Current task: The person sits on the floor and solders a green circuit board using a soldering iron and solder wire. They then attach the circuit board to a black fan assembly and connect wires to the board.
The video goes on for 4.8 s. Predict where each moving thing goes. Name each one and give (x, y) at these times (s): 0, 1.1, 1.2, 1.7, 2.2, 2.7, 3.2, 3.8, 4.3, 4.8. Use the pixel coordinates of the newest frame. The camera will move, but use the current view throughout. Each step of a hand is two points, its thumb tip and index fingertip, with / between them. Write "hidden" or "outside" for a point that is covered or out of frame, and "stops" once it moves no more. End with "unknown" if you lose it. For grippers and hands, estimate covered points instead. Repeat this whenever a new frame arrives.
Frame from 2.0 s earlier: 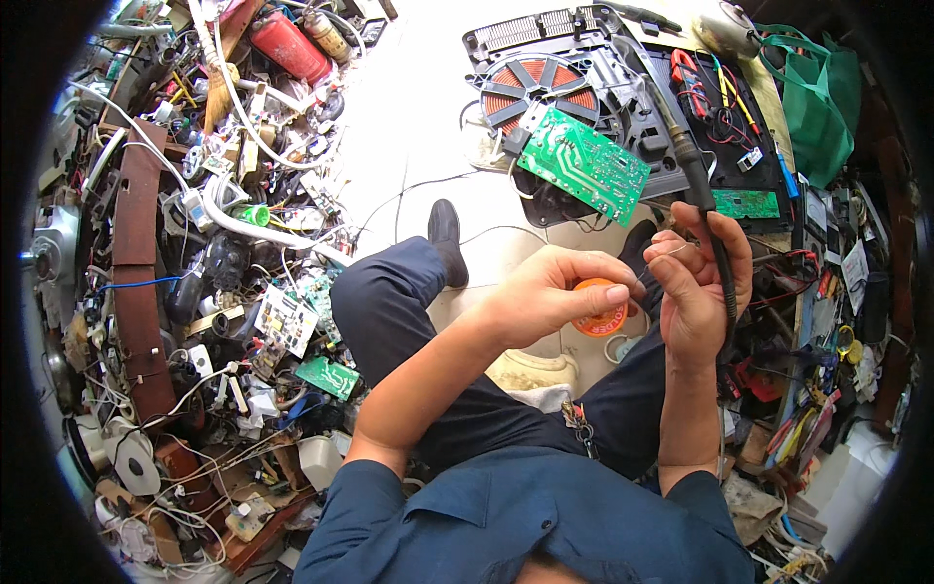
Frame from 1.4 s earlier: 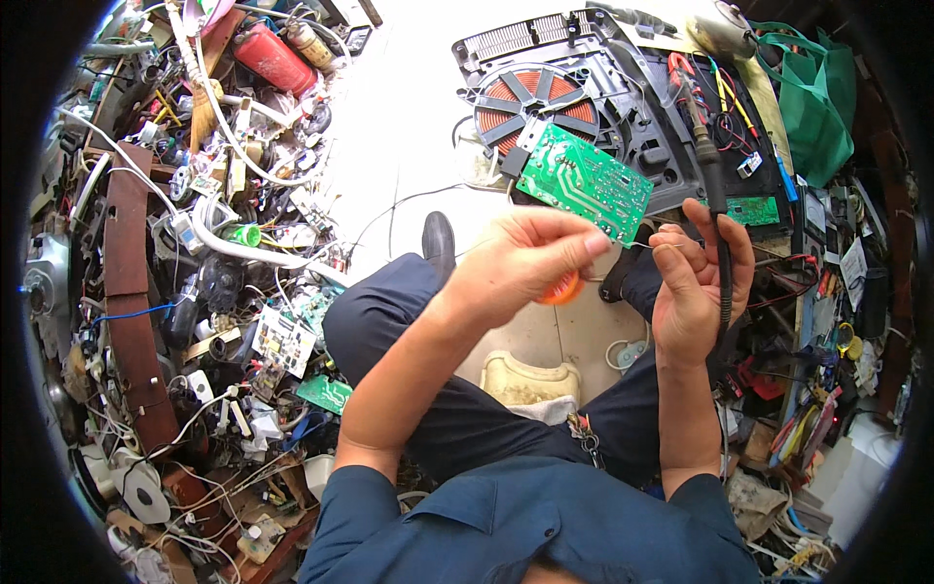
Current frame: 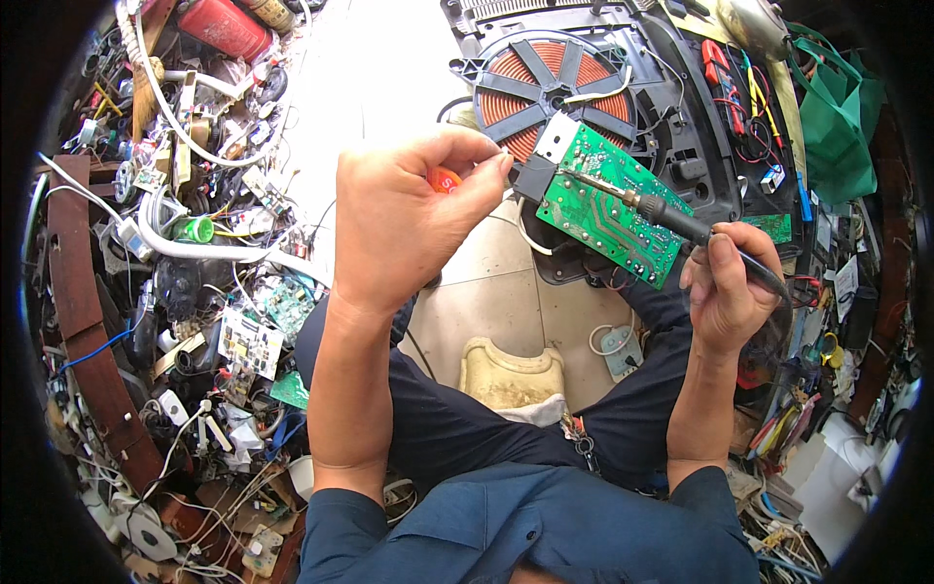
black-handled soldering iron: (657, 210) (664, 200) (666, 201) (660, 178) (661, 169) (663, 166) (662, 170) (659, 154) stops
orange spool of solder wire: (444, 182) (463, 183) (462, 183) (464, 180) (464, 179) (461, 177) (463, 178) stops
right hand: (717, 238)/(720, 224) (732, 216)/(726, 211) (734, 216)/(730, 210) (726, 176)/(725, 168) (724, 158)/(719, 152) (726, 158)/(721, 151) (727, 162)/(724, 157) (718, 138)/(715, 127) (716, 131)/(715, 121) (719, 131)/(720, 120)

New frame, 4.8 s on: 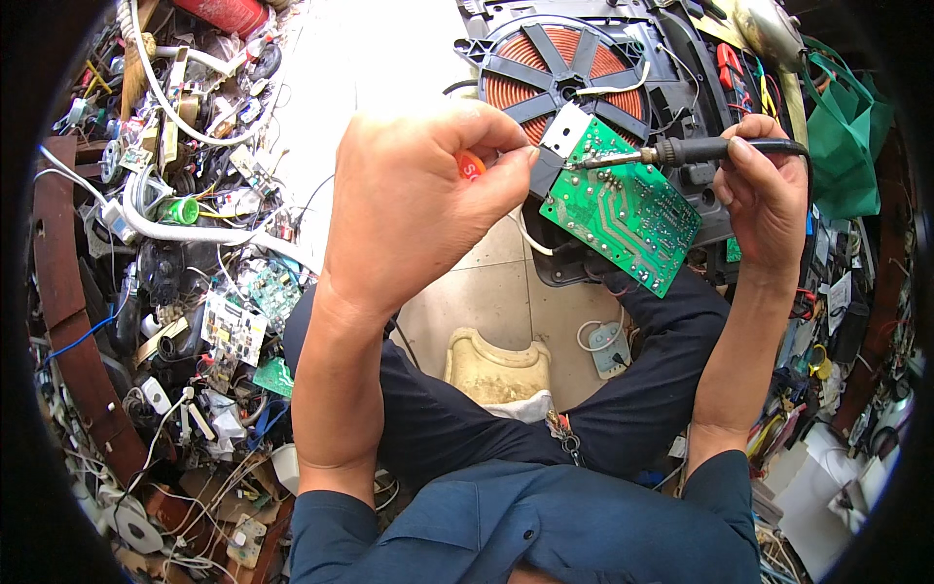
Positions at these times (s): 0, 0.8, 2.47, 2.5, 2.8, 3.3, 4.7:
black-handled soldering iron: (673, 152) (672, 151) (670, 151) (670, 151) (670, 147) (664, 130) (664, 135)
orange spool of solder wire: (470, 166) (474, 165) (485, 166) (488, 166) (487, 166) (492, 167) (500, 169)
right hand: (736, 140)/(738, 128) (738, 139)/(734, 127) (736, 136)/(732, 125) (736, 136)/(732, 125) (736, 132)/(731, 121) (723, 101)/(718, 91) (724, 107)/(722, 99)

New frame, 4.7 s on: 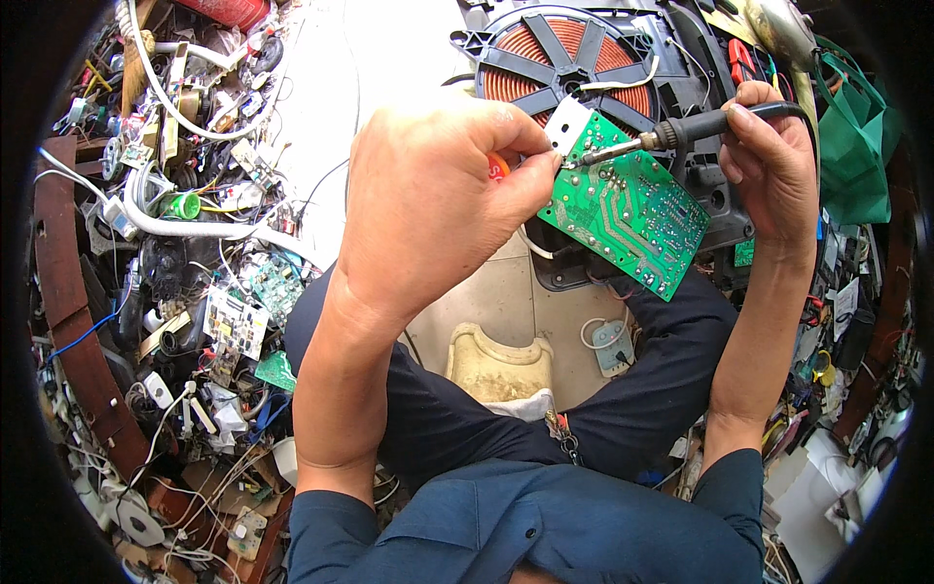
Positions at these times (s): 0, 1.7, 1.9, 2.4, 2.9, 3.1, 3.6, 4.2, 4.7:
black-handled soldering iron: (673, 134) (673, 135) (671, 137) (672, 137) (671, 138) (671, 138) (755, 162) (741, 232) (750, 240)
orange spool of solder wire: (498, 169) hidden (501, 172) (502, 171) (505, 171) (498, 166) (431, 168) (413, 145) (414, 163)
right hand: (737, 107)/(735, 97) (737, 109)/(735, 100) (736, 112)/(732, 98) (737, 113)/(732, 99) (739, 113)/(731, 100) (738, 113)/(731, 101) (820, 182)/(811, 158) (794, 275)/(795, 246) (796, 262)/(792, 237)

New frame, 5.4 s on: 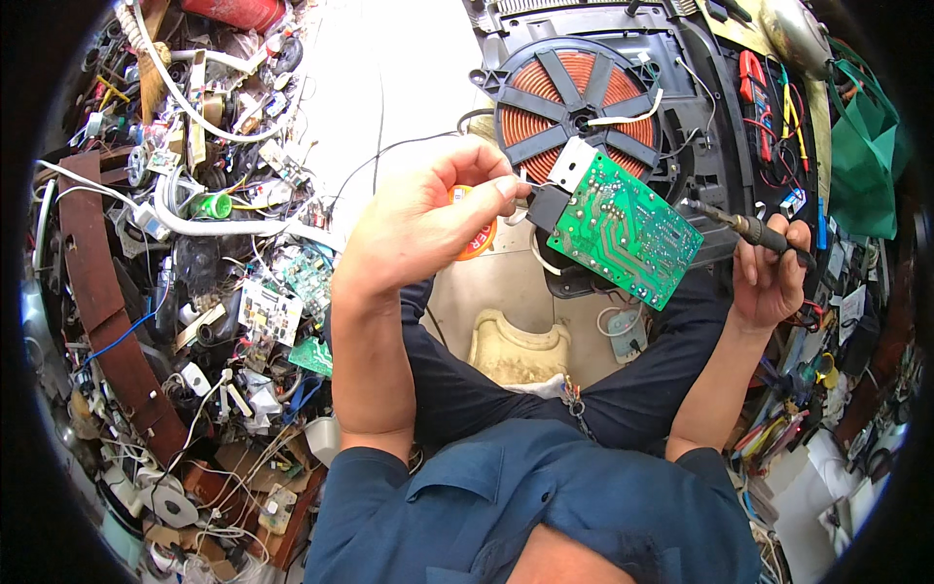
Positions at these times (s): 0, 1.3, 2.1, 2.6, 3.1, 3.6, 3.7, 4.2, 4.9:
black-handled soldering iron: (750, 228) (678, 261) (665, 257) stops
orange spool of solder wire: (471, 226) (495, 236) (508, 250) (511, 252) stops
left hand: (510, 187)/(513, 190) (537, 223)/(525, 213) (542, 242)/(526, 237) (543, 244)/(529, 236) stops
right hand: (793, 256)/(792, 235) (723, 293)/(734, 271) (717, 289)/(726, 265) stops

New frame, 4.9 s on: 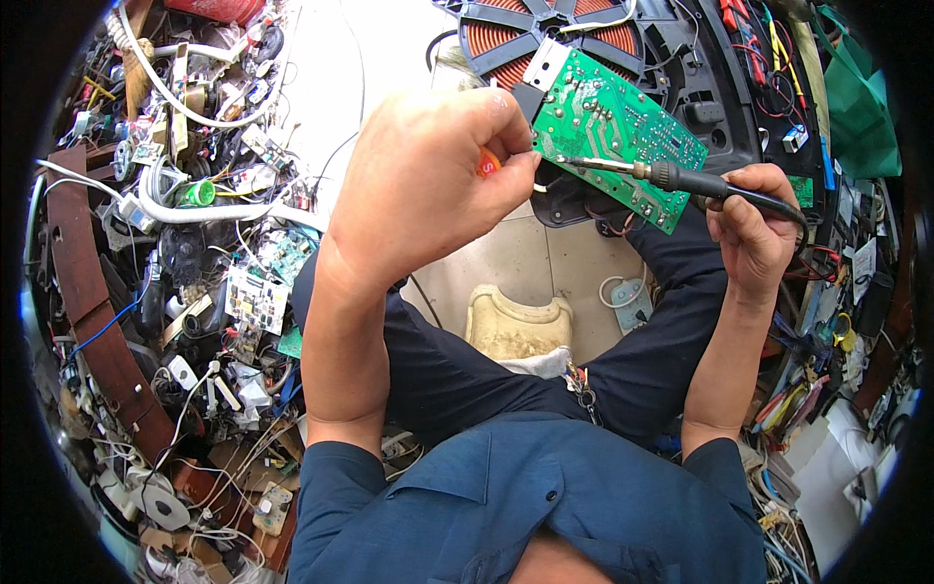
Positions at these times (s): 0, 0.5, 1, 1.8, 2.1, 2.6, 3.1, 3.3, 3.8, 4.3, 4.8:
orange spool of solder wire: (489, 164) (491, 167) (496, 167) (502, 165) (503, 165) stops

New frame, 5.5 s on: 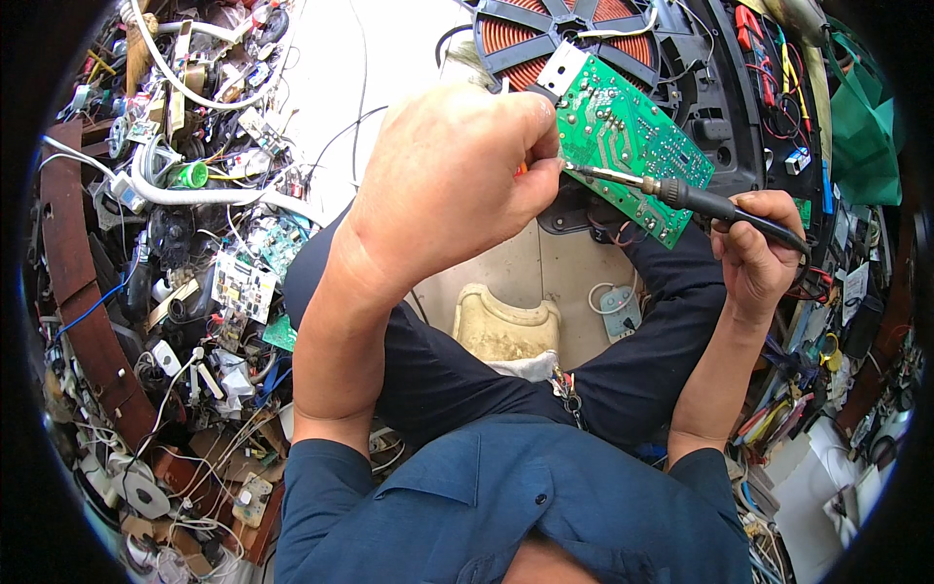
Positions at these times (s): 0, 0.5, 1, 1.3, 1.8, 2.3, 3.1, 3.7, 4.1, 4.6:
black-handled soldering iron: (677, 193) (678, 192) (722, 183) (729, 185) (777, 209) (756, 252) (777, 333) (841, 241) (830, 217) (832, 218)
orange spool of solder wire: (521, 169) (478, 137) (375, 117) (377, 107) (446, 212) (629, 377) (631, 405) (471, 187) (447, 164) (448, 164)
left hand: (539, 158)/(525, 152) (529, 129)/(515, 124) (373, 42)/(394, 29) (356, 27)/(384, 3) (482, 127)/(499, 130) (673, 326)/(678, 317) (670, 378)/(662, 374) (500, 111)/(514, 92) (470, 90)/(472, 83) (471, 91)/(480, 74)
right hand: (737, 231)/(745, 199) (737, 228)/(745, 198) (777, 225)/(770, 192) (783, 229)/(777, 197) (803, 303)/(818, 266) (687, 350)/(746, 331) (725, 346)/(760, 357) (842, 266)/(839, 249) (836, 221)/(833, 216) (840, 213)/(833, 213)

